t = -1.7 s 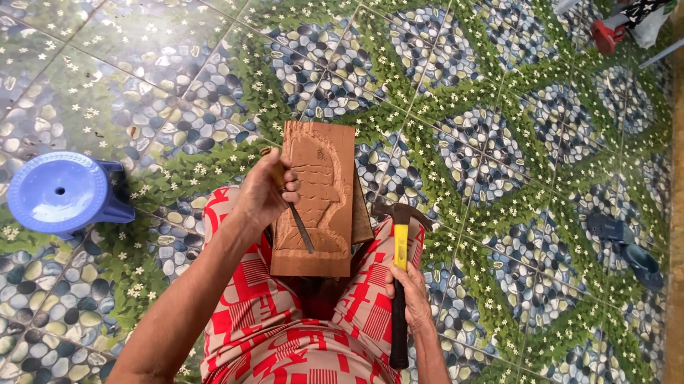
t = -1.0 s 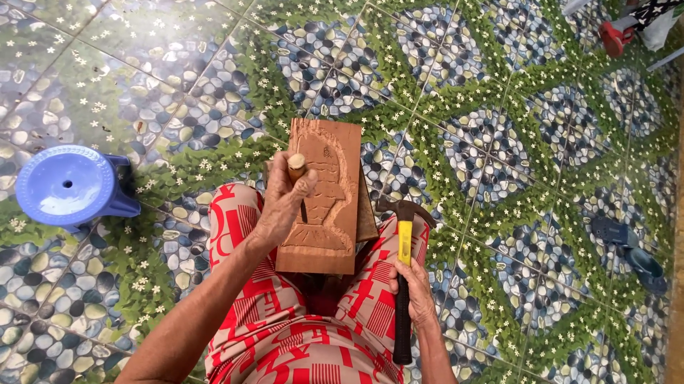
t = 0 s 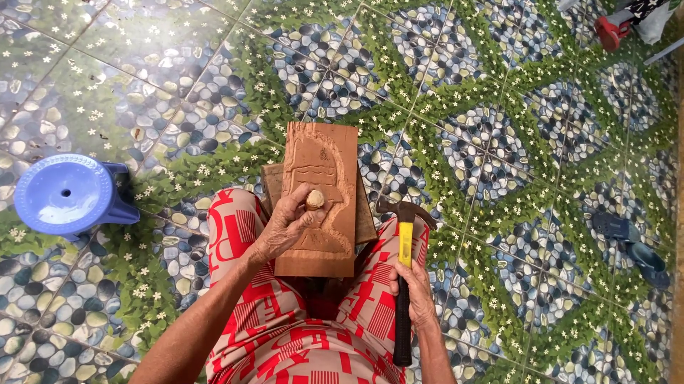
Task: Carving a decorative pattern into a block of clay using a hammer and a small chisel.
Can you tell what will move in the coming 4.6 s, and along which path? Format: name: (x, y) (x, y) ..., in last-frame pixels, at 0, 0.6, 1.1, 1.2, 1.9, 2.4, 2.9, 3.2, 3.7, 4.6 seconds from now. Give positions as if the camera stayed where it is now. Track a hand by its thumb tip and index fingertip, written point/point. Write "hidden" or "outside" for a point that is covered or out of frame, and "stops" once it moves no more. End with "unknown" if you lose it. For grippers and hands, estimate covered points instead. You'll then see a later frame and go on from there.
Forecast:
claw hammer with yellow and black handle: (404, 263) (405, 264) (406, 265) (406, 265) (406, 265) (401, 266) (387, 284) (391, 281) (378, 271) (390, 263)
small chisel with wooden handle: (313, 203) (309, 205) (308, 206) (307, 206) (309, 209) (302, 209) (321, 226) (317, 224) (311, 224) (300, 224)
left hand: (324, 210)/(322, 210) (316, 212)/(321, 206) (316, 212)/(318, 209) (312, 214)/(317, 203) (319, 216)/(319, 211) (311, 213)/(313, 209) (333, 220)/(326, 222) (326, 218)/(319, 220) (317, 216)/(322, 210) (317, 219)/(307, 224)
right hand: (397, 264)/(396, 267) (397, 264)/(396, 266) (397, 265)/(396, 267) (398, 265)/(396, 265) (399, 265)/(397, 266) (395, 269)/(388, 266) (385, 299)/(388, 280) (387, 302)/(397, 275) (380, 292)/(381, 268) (389, 282)/(381, 278)

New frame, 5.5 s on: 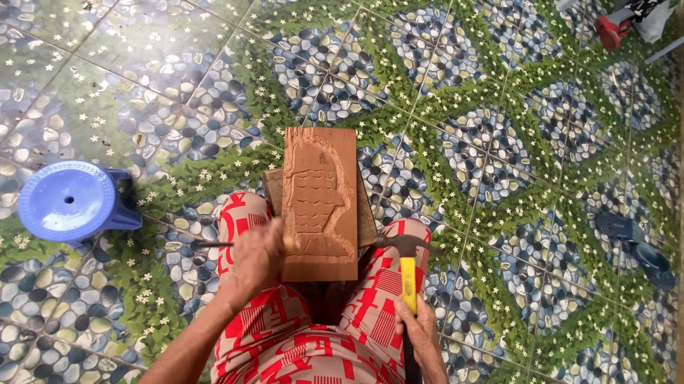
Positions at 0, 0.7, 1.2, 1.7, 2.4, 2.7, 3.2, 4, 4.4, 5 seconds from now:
claw hammer with yellow and black handle: (409, 298) (383, 288) (380, 286) (379, 284) (379, 283) (380, 283) (380, 283) (379, 283) (387, 279) (411, 252)
small chisel with wooden handle: (246, 244) (255, 262) (315, 184) (340, 192) (337, 187) (335, 187) (338, 192) (333, 186) (337, 192) (346, 203)
left hand: (277, 232)/(277, 239) (278, 263)/(285, 237) (327, 193)/(332, 172) (363, 193)/(350, 198) (349, 192)/(342, 191) (340, 193)/(342, 185) (347, 198)/(338, 197) (356, 192)/(344, 202) (356, 192)/(332, 199) (352, 204)/(359, 211)
right hand: (398, 302)/(396, 302) (374, 289)/(372, 294) (371, 289)/(370, 292) (371, 288)/(371, 293) (371, 288)/(372, 295) (372, 288)/(372, 293) (372, 287)/(372, 291) (371, 287)/(369, 286) (381, 286)/(380, 280) (406, 261)/(404, 252)

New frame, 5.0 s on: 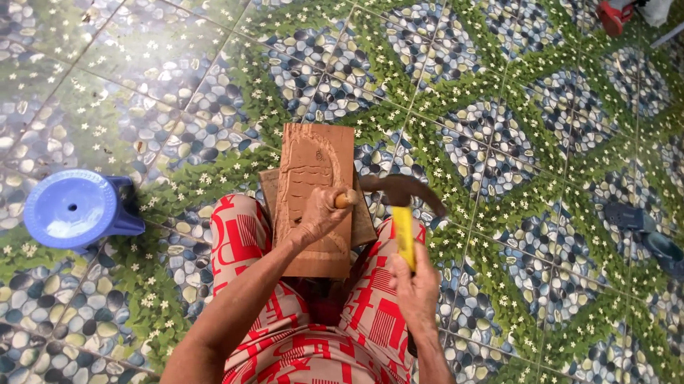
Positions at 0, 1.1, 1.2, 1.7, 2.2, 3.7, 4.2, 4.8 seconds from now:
claw hammer with yellow and black handle: (405, 247) (425, 283) (421, 286) (404, 289) (392, 278) (400, 151) (455, 179) (439, 196)
small chisel with wooden handle: (339, 201) (354, 250) (356, 256) (322, 270) (274, 235) (268, 254) (255, 242) (240, 226)
carved reddish-brown clay block: (315, 201) (315, 201) (315, 201) (315, 201) (315, 196) (335, 190) (368, 194) (352, 204)
left hand: (345, 201)/(352, 208) (389, 250)/(377, 259) (384, 266)/(378, 261) (350, 281)/(351, 275) (276, 251)/(276, 239) (298, 262)/(290, 231) (284, 249)/(299, 224) (263, 246)/(290, 213)
right hand: (400, 257)/(398, 248) (418, 290)/(413, 281) (412, 292)/(409, 282) (396, 295)/(391, 287) (383, 286)/(381, 278) (386, 146)/(397, 143) (433, 174)/(450, 171) (419, 187)/(435, 189)

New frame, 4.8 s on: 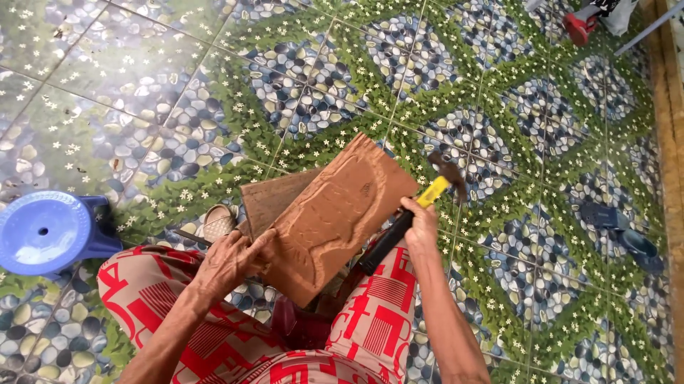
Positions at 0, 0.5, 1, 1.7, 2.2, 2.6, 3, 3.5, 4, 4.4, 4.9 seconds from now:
claw hammer with yellow and black handle: (419, 207) (390, 205) (415, 208) (358, 294) stops
small chisel with wooden handle: (219, 247) (211, 247) (204, 241) (331, 245) (321, 229) (327, 229) (326, 231) (339, 270) (337, 229) (322, 234) (323, 237)
carved reddish-brown clay block: (333, 219) (317, 226) (312, 224) stops
left hand: (244, 266)/(271, 231) (243, 273)/(262, 233) (245, 268)/(251, 240) (359, 252)/(356, 243) (345, 236)/(348, 212) (351, 234)/(348, 222) (351, 232)/(344, 223) (365, 292)/(368, 285) (322, 279)/(317, 256) (319, 267)/(297, 238) (323, 278)/(297, 239)
right hand: (400, 199)/(415, 200) (379, 196)/(387, 195) (399, 199)/(406, 202) (347, 272)/(350, 274) (344, 273)/(349, 278) (344, 272)/(348, 274) (342, 270)/(343, 276) (330, 256)/(323, 261) (325, 214)/(322, 229) (299, 229)/(297, 225) (298, 231)/(296, 231)

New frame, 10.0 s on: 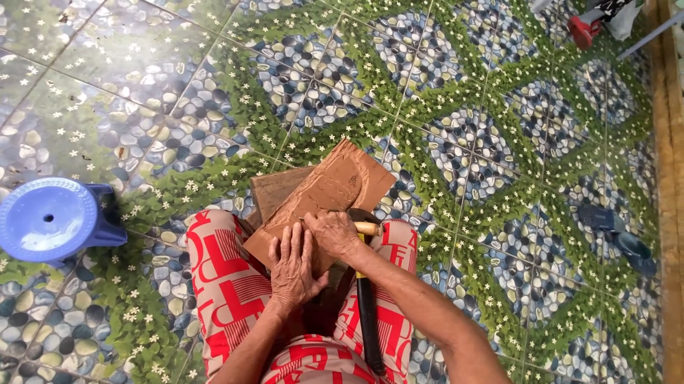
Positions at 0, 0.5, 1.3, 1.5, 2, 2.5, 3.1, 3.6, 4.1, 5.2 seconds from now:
small chisel with wooden handle: (340, 225) (332, 222) (340, 223) (335, 222) (332, 223) (342, 226) (334, 220) (340, 225) (351, 207) (405, 216)
left hand: (325, 276)/(308, 233) (325, 276)/(308, 233) (326, 276)/(309, 233) (326, 276)/(309, 233) (326, 277)/(308, 235) (325, 275)/(308, 232) (325, 275)/(309, 233) (325, 276)/(308, 233) (326, 280)/(309, 235) (259, 242)/(235, 214)
right hand: (315, 226)/(313, 224) (309, 225)/(309, 221) (315, 225)/(315, 225) (310, 219)/(314, 220) (311, 225)/(309, 227) (313, 230)/(313, 228) (305, 216)/(310, 220) (312, 226)/(314, 226) (332, 204)/(331, 203) (394, 206)/(396, 216)

